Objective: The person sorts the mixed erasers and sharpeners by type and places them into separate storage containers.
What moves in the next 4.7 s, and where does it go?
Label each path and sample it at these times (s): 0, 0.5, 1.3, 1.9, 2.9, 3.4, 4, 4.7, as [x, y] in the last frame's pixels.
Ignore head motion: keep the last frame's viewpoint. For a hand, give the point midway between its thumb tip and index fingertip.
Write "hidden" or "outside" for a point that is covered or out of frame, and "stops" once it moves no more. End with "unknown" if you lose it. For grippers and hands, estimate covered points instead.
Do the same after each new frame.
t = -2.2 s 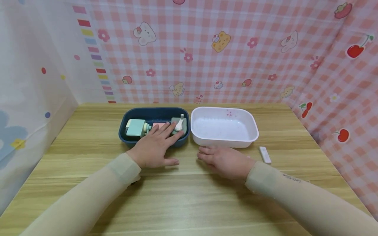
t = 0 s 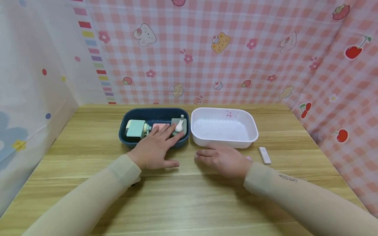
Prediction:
dusty mauve eraser: [197, 159] [197, 144] [207, 125] [204, 125] hidden hidden hidden hidden
right hand: [200, 157] [201, 148] [207, 129] [205, 127] [202, 129] [208, 130] [221, 134] [257, 140]

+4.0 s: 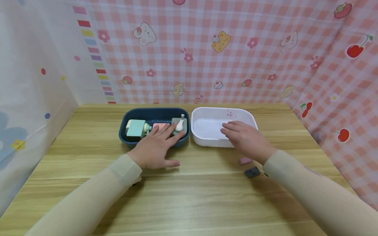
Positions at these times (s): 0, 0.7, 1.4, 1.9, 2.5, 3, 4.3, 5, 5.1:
long white eraser: [265, 154] [265, 154] [265, 155] [265, 154] [265, 154] [265, 155] [272, 142] [248, 123] [242, 122]
right hand: [222, 134] [258, 140] [260, 158] [259, 158] [258, 158] [258, 158] [265, 146] [242, 128] [237, 127]

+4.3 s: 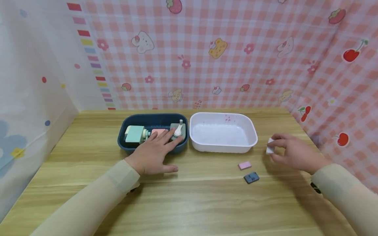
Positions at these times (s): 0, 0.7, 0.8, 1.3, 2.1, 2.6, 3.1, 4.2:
long white eraser: [270, 146] [245, 128] [240, 127] [225, 125] [207, 127] [201, 129] [199, 132] [198, 136]
right hand: [263, 150] [240, 133] [235, 132] [221, 130] [204, 131] [199, 133] [196, 134] [202, 134]

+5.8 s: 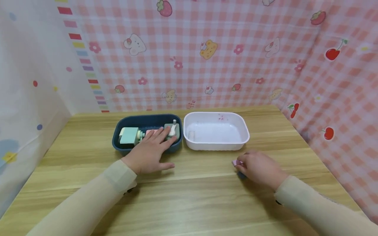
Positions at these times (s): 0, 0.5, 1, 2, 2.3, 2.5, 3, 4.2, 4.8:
light pink eraser: [237, 163] [235, 162] [233, 161] [227, 160] [226, 155] [225, 151] [219, 139] [206, 130] [202, 132]
left hand: [176, 149] [187, 150] stops
right hand: [233, 164] [232, 166] [232, 167] [222, 158] [221, 153] [220, 150] [214, 139] [202, 129] [198, 128]

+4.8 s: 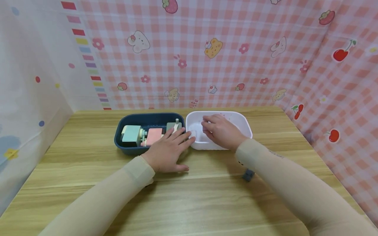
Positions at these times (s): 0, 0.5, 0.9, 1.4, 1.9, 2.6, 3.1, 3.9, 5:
right hand: [201, 128] [198, 129] [198, 130] [198, 130] [198, 132] [203, 135] [212, 144] [231, 159] [241, 177]

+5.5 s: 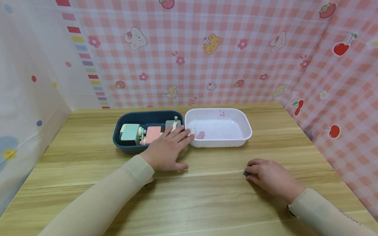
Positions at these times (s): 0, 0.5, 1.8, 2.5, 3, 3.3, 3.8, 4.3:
dark blue eraser: [246, 172] [246, 171] [239, 142] [227, 123] [217, 118] [212, 118] stops
right hand: [242, 173] [242, 172] [236, 146] [224, 128] [215, 122] [211, 122] stops

